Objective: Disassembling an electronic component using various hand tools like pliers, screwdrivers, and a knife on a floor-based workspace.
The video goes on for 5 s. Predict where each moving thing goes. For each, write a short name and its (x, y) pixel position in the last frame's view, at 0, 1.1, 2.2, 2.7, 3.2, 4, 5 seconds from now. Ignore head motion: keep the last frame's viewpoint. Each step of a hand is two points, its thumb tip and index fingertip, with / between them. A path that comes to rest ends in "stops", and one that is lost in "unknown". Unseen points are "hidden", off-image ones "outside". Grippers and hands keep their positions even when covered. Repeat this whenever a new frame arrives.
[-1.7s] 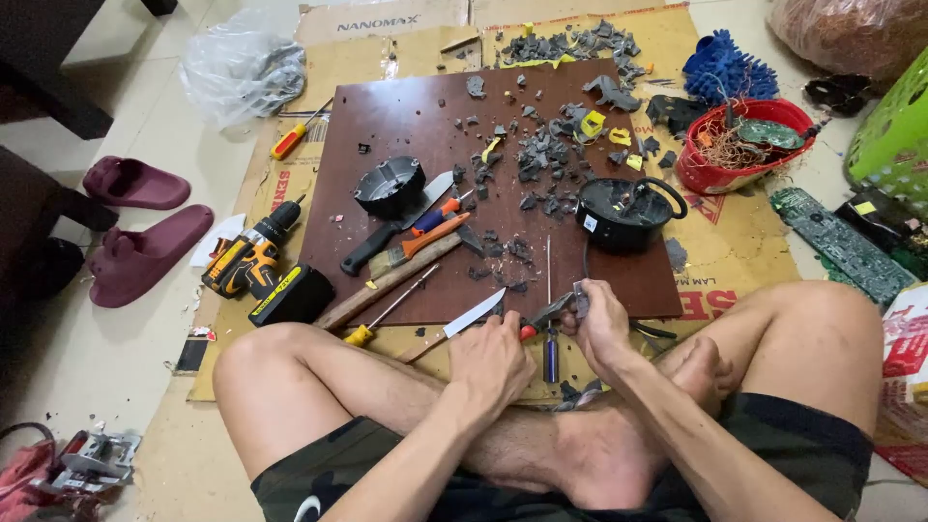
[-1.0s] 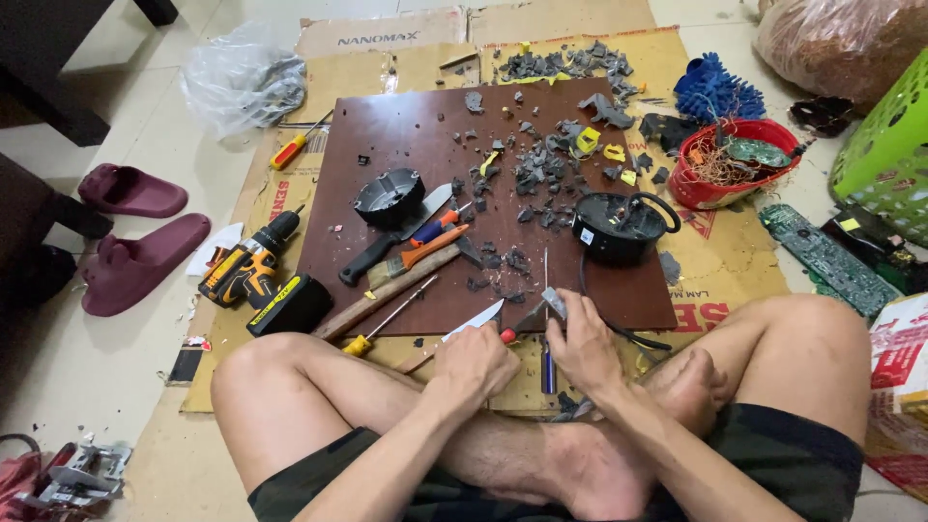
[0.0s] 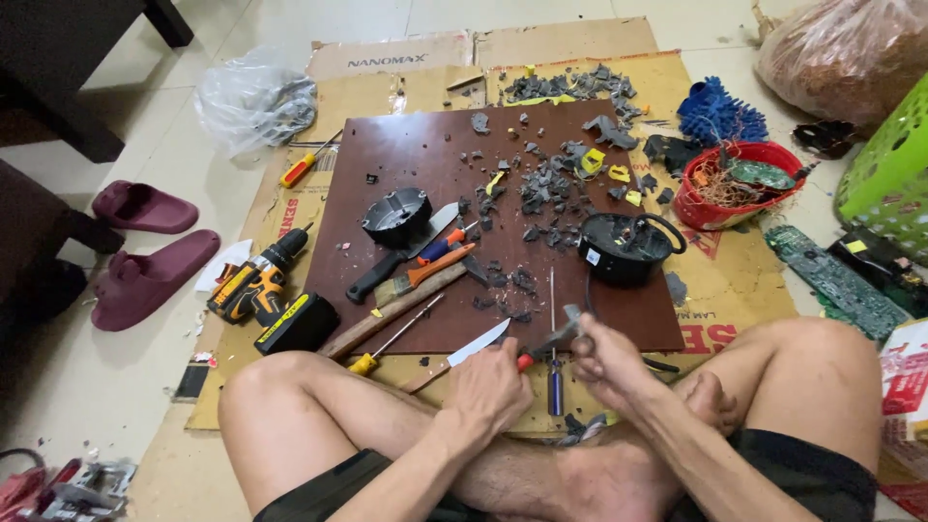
red and black pliers: (538, 352) (497, 323) (443, 299) (436, 320) stops
small gray component piece: (574, 320) (639, 285) hidden hidden hidden hidden hidden
round black housing with circuit board and cable: (624, 248) (624, 248) (603, 249) (587, 251) (585, 244) (573, 269) (564, 276)
long blue-handled screwdriver: (554, 348) (554, 348) (554, 348) (554, 348) (554, 348) (499, 329) (523, 320)
left hand: (509, 366)/(514, 373) (475, 350)/(476, 330) (442, 322)/(428, 300) (453, 369)/(452, 358) (494, 374)/(495, 357) (489, 352)/(492, 353) (518, 332)/(534, 331)
right hand: (585, 317)/(572, 327) (640, 290)/(623, 289) (618, 265)/(627, 259) (614, 262)/(617, 227) (585, 223)/(627, 205) (593, 237)/(589, 224) (568, 225)/(575, 233)

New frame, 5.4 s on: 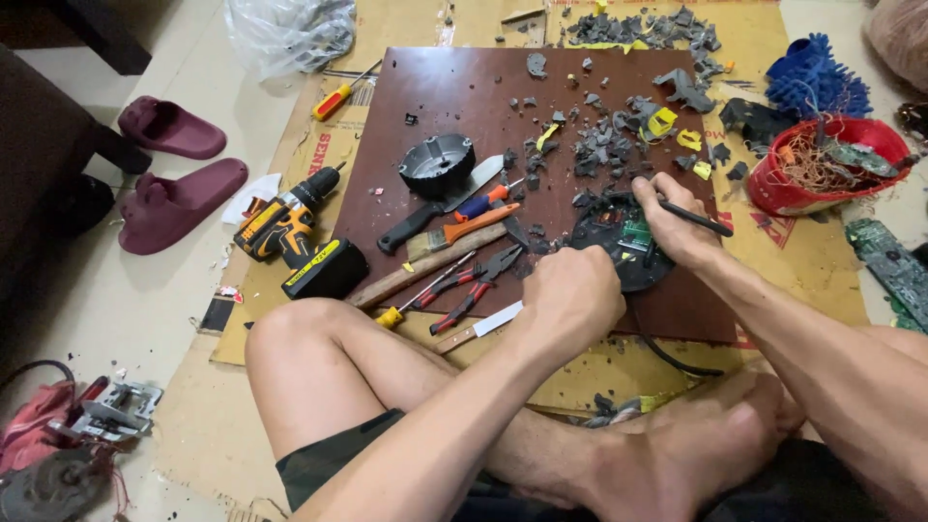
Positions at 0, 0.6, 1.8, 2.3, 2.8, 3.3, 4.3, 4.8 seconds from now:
long blue-handled screwdriver: hidden hidden (614, 290) (627, 307) (637, 302) (599, 292) (550, 285) (565, 269)
left hand: (597, 285)/(593, 293) (617, 306)/(618, 308) (609, 314)/(620, 304) (615, 309)/(615, 307) (628, 309)/(638, 303) (604, 316)/(616, 305) (535, 304)/(549, 306) (544, 288)/(547, 300)
right hand: (631, 181)/(637, 203) (639, 181)/(642, 205) (670, 197)/(666, 220) (670, 198)/(675, 222) (691, 201)/(682, 236) (653, 194)/(659, 214) (607, 199)/(617, 212) (595, 201)/(598, 206)

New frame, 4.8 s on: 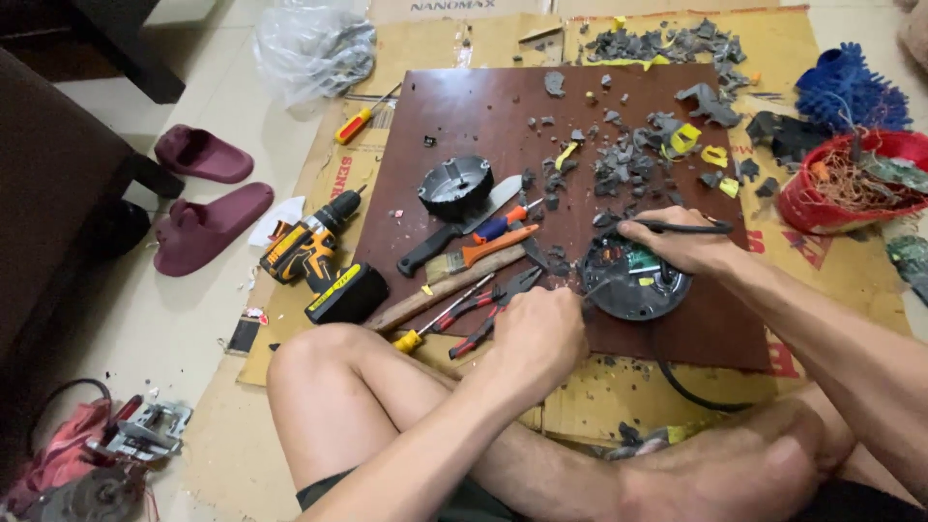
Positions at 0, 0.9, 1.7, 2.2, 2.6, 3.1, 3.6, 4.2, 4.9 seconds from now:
long blue-handled screwdriver: (586, 297) (586, 296) (583, 306) (591, 313) (598, 303) (603, 318) (620, 318) (598, 311) (579, 311)
left hand: (565, 316)/(567, 328) (585, 313)/(595, 300) (574, 324)/(591, 325) (576, 336)/(584, 340) (592, 316)/(595, 322) (602, 341)/(610, 337) (622, 346)/(618, 316) (597, 332)/(612, 320) (555, 335)/(558, 341)
right hand: (616, 224)/(619, 227) (615, 224)/(621, 232) (636, 230)/(647, 236) (634, 227)/(644, 235) (626, 220)/(635, 234) (626, 220)/(638, 232) (659, 225)/(668, 260) (651, 237)/(660, 250) (642, 236)/(654, 253)

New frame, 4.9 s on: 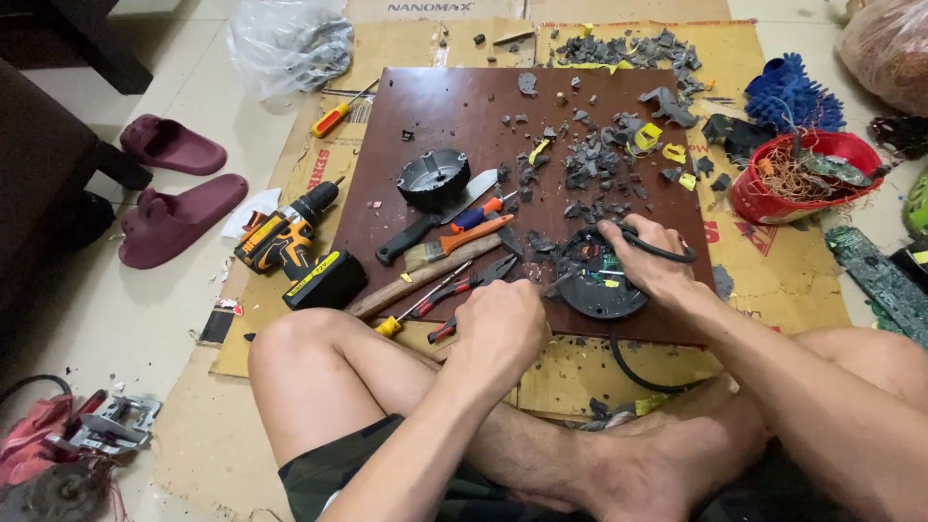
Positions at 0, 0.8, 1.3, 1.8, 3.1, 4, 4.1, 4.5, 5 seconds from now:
round black housing with circuit board and cable: (603, 274) (598, 272) (610, 263) (609, 266) (592, 296) (605, 290) (599, 291) stops
long blue-handled screwdriver: (548, 290) (540, 290) (543, 279) (555, 308) (554, 272) (538, 293) (534, 297) (537, 282) (523, 310)
left hand: (526, 312)/(529, 319) (526, 307)/(524, 314) (540, 294)/(557, 294) (551, 320)/(555, 311) (529, 272)/(526, 278) (527, 297)/(536, 291) (526, 300)/(530, 292) (536, 299)/(542, 283) (526, 330)/(530, 313)
right hand: (606, 223)/(617, 239) (587, 220)/(601, 237) (592, 212)/(606, 226) (590, 218)/(603, 231) (572, 249)/(589, 252) (583, 238)/(598, 250) (580, 241)/(595, 257) (588, 241)/(602, 258) (595, 267)/(636, 288)

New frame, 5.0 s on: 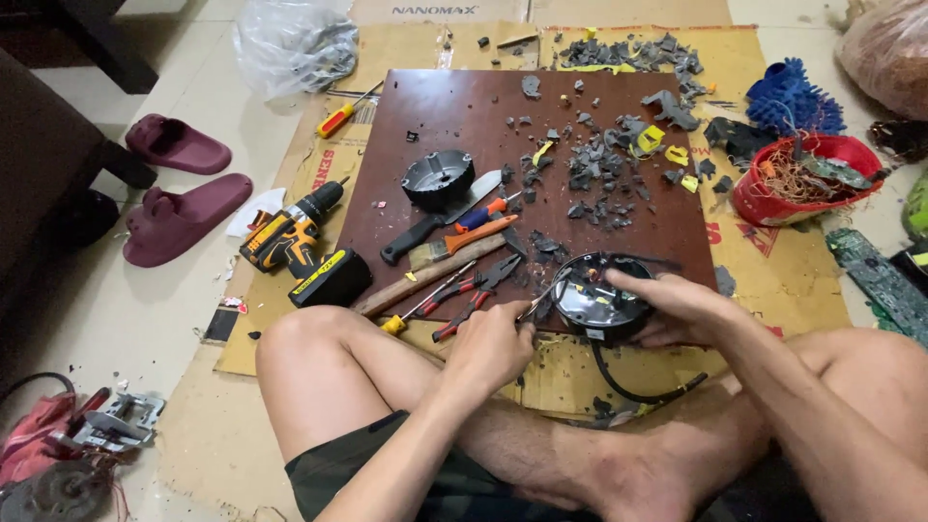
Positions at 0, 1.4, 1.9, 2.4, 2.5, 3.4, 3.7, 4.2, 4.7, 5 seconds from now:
round black housing with circuit board and cable: (603, 297) (591, 273) (588, 269) (596, 273) (591, 276) (586, 289) (577, 290) (569, 291) (573, 293) (579, 295)
long blue-handled screwdriver: (528, 310) (549, 297) (543, 306) (555, 295) (544, 301) (542, 308) (532, 316) (559, 321) (533, 315) (527, 318)
left hand: (531, 330)/(534, 313) (527, 314)/(528, 320) (526, 329)/(538, 330) (550, 319)/(557, 303) (533, 321)/(542, 313) (518, 330)/(524, 332) (514, 334)/(522, 337) (575, 358)/(554, 317) (503, 342)/(522, 318) (529, 328)/(534, 330)
right hand: (600, 269)/(639, 291) (594, 218)/(594, 228) (584, 212)/(588, 222) (598, 218)/(598, 230) (596, 220)/(596, 233) (595, 233)/(593, 250) (596, 238)/(596, 250) (599, 240)/(598, 265) (599, 242)/(596, 257) (611, 239)/(612, 256)

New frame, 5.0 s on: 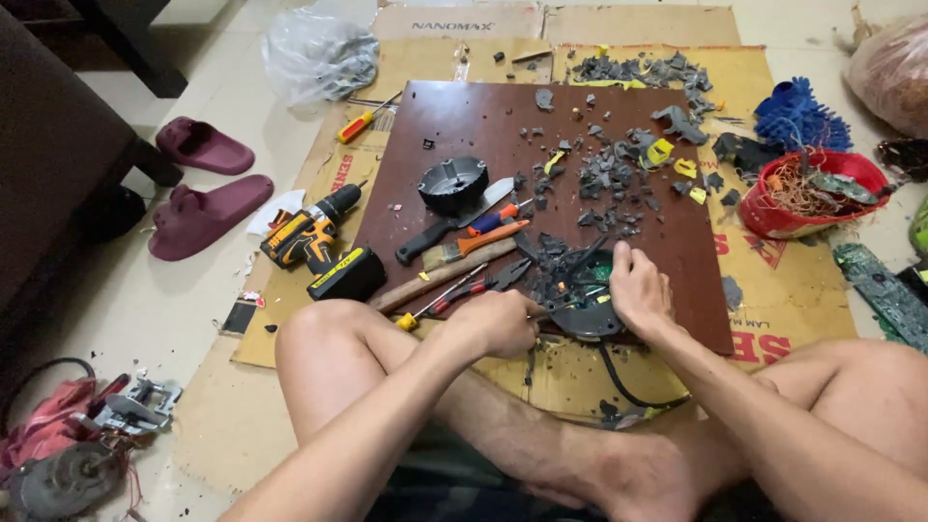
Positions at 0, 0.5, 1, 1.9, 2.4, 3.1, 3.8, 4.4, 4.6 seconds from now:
round black housing with circuit board and cable: (587, 297) (587, 297) (588, 299) (591, 290) (586, 291) (588, 289) (607, 284) (649, 248) (643, 245)
long blue-handled screwdriver: (536, 316) (516, 288) (547, 310) (522, 314) (535, 322) (536, 323) (542, 322) (533, 309) (540, 308)
left hand: (538, 326)/(543, 329) (511, 296)/(513, 284) (534, 323)/(548, 323) (525, 335)/(527, 309) (532, 338)/(537, 314) (534, 336)/(538, 313) (540, 344)/(537, 324) (534, 350)/(531, 315) (529, 362)/(527, 335)
right hand: (620, 243)/(620, 260) (611, 251)/(623, 266) (612, 263)/(619, 269) (616, 261)/(635, 246) (571, 284)/(603, 252) (600, 265)/(623, 238) (620, 262)/(629, 264) (663, 256)/(695, 229) (680, 251)/(677, 216)

